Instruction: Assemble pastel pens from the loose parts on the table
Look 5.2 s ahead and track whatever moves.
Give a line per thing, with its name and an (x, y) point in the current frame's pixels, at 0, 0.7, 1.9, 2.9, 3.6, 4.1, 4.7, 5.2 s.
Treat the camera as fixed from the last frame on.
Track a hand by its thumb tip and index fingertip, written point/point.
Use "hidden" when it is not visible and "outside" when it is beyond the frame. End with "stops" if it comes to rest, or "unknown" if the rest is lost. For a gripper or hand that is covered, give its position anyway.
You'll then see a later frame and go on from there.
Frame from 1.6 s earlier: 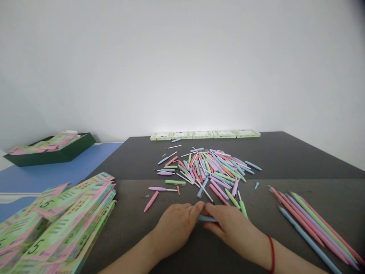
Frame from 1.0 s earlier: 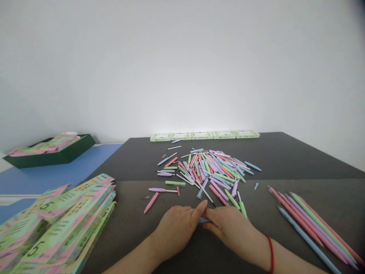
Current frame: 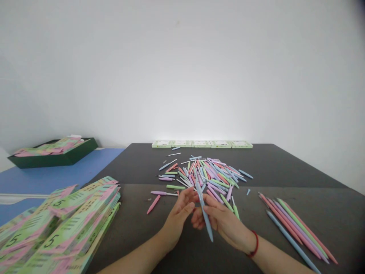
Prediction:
light blue pen upper barrel with clicker: (200, 193) (215, 193) (235, 195) (207, 210) (197, 208) (192, 202) (192, 204) (188, 203)
light blue pen lower barrel with tapered tip: (208, 226) (214, 221) (214, 222) (229, 252) (218, 237) (205, 215) (211, 231) (200, 214)
left hand: (194, 204)/(197, 191) (195, 208)/(201, 201) (194, 207)/(200, 201) (198, 207)/(203, 199) (193, 197)/(196, 200) (189, 195)/(192, 195) (188, 194)/(192, 198) (188, 193)/(183, 202)
right hand: (202, 207)/(197, 204) (215, 195)/(212, 190) (231, 184)/(237, 205) (204, 207)/(203, 215) (197, 217)/(197, 220) (202, 221)/(205, 226) (197, 219)/(198, 231) (199, 219)/(203, 229)

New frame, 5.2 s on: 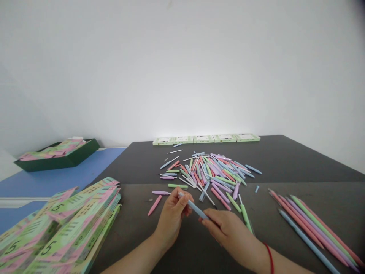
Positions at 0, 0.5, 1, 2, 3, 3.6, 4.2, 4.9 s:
light blue pen upper barrel with clicker: (190, 204) (191, 203) (189, 201) (188, 200) (188, 203) (183, 203) (167, 199) (175, 204)
light blue pen lower barrel with tapered tip: (204, 216) (205, 214) (204, 214) (202, 214) (205, 213) (201, 220) (190, 218) (193, 219)
left hand: (189, 194)/(185, 203) (193, 196)/(189, 204) (193, 203)/(192, 194) (199, 205)/(201, 210) (189, 204)/(195, 207) (177, 189)/(189, 203) (158, 182)/(164, 201) (171, 189)/(178, 203)
right hand: (202, 221)/(207, 231) (206, 219)/(208, 224) (205, 215)/(202, 231) (201, 220)/(202, 232) (207, 218)/(214, 226) (199, 228)/(199, 231) (204, 218)/(193, 221) (199, 227)/(198, 232)

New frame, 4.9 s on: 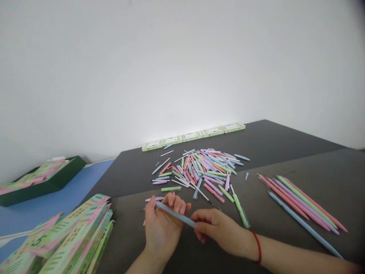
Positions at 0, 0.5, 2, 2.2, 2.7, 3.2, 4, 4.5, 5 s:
light blue pen upper barrel with clicker: (166, 209) (176, 202) (175, 198) (195, 205) (192, 206) (195, 212) (184, 203) (178, 198) (180, 198)
light blue pen lower barrel with tapered tip: (186, 221) (201, 206) (201, 196) (212, 199) (208, 211) (203, 223) (200, 226) (194, 209) (199, 204)
left hand: (161, 196)/(168, 208) (162, 193)/(172, 191) (177, 197)/(176, 198) (190, 207)/(191, 209) (188, 207)/(188, 202) (198, 231)/(203, 218) (198, 227)/(204, 225) (176, 195)/(177, 194) (173, 192)/(171, 197)
right hand: (195, 227)/(194, 232) (202, 210)/(199, 210) (204, 200)/(202, 199) (204, 205)/(198, 202) (203, 215)/(195, 209) (200, 223)/(196, 224) (197, 226)/(196, 223) (199, 214)/(200, 223) (202, 211)/(206, 217)

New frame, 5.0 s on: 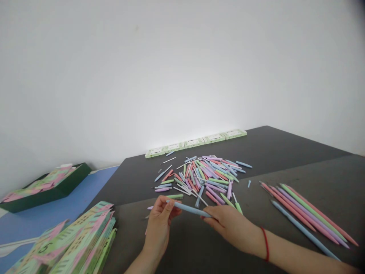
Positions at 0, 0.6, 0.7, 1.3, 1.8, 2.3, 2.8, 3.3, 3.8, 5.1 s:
light blue pen upper barrel with clicker: (182, 207) (182, 208) (182, 207) (183, 208) (185, 207) (193, 213) (198, 236) (197, 229) (203, 242) (197, 249)
light blue pen lower barrel with tapered tip: (201, 213) (197, 215) (205, 214) (199, 214) (199, 211) (211, 215) (226, 227) (227, 224) (232, 258) outside
white ink refill: hidden hidden hidden hidden hidden hidden (210, 232) (209, 226) (213, 245) (235, 257)
left hand: (175, 200)/(173, 206) (180, 202)/(177, 209) (179, 202)/(177, 208) (182, 204)/(179, 209) (184, 205)/(181, 209) (190, 211)/(188, 213) (206, 238)/(209, 239) (201, 232)/(205, 231) (206, 245)/(210, 252) (203, 251)/(203, 257)
right hand: (204, 221)/(208, 227) (202, 215)/(205, 229) (203, 222)/(209, 220) (201, 212)/(204, 230) (205, 215)/(210, 213) (213, 218)/(212, 216) (227, 229)/(226, 230) (219, 233)/(211, 218) (230, 255)/(217, 252) (238, 262)/(228, 265)

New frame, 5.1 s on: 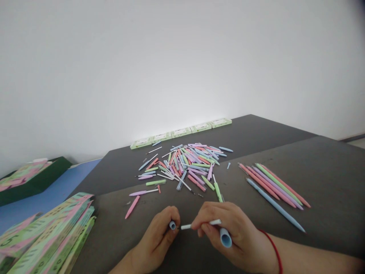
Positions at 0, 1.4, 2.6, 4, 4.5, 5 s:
light blue pen upper barrel with clicker: (173, 225) (175, 225) (176, 225) (171, 212) (175, 225) (176, 229)
light blue pen lower barrel with tapered tip: (225, 237) (207, 271) (188, 250) (203, 211) (211, 206) (209, 207)
white ink refill: (201, 225) (188, 238) (184, 235) (189, 213) (195, 218) (194, 216)
left hand: (177, 226)/(178, 233) (179, 227)/(179, 233) (181, 231)/(184, 230) (174, 214)/(172, 210) (185, 228)/(186, 224) (188, 234)/(192, 225)
right hand: (203, 229)/(193, 232) (189, 253)/(186, 249) (187, 242)/(183, 237) (196, 213)/(197, 226) (196, 215)/(197, 225) (195, 218)/(199, 228)

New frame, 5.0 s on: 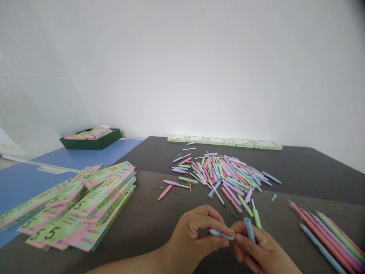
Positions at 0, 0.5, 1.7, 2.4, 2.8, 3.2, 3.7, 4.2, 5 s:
light blue pen upper barrel with clicker: (219, 234) (210, 216) (202, 205) (208, 216) (209, 215) (208, 214) (208, 213) (207, 211) (206, 214)
light blue pen lower barrel with tapered tip: (250, 230) (242, 223) (230, 222) (229, 231) (233, 235) (228, 227) (236, 234) (232, 227) (227, 224)
white ink refill: (230, 230) (227, 227) (218, 214) hidden hidden hidden hidden hidden hidden
left hand: (233, 246)/(239, 240) (219, 217)/(222, 216) (210, 204)/(212, 206) (220, 223)/(225, 220) (221, 224)/(218, 219) (222, 224)/(220, 222) (219, 221)/(216, 214) (218, 218)/(214, 213) (211, 215)/(206, 219)
right hand: (232, 233)/(230, 245) (226, 223)/(224, 234) (233, 227)/(226, 227) (229, 229)/(226, 238) (229, 229)/(226, 241) (231, 230)/(229, 234) (232, 218)/(231, 240) (234, 222)/(229, 234) (235, 228)/(226, 227)

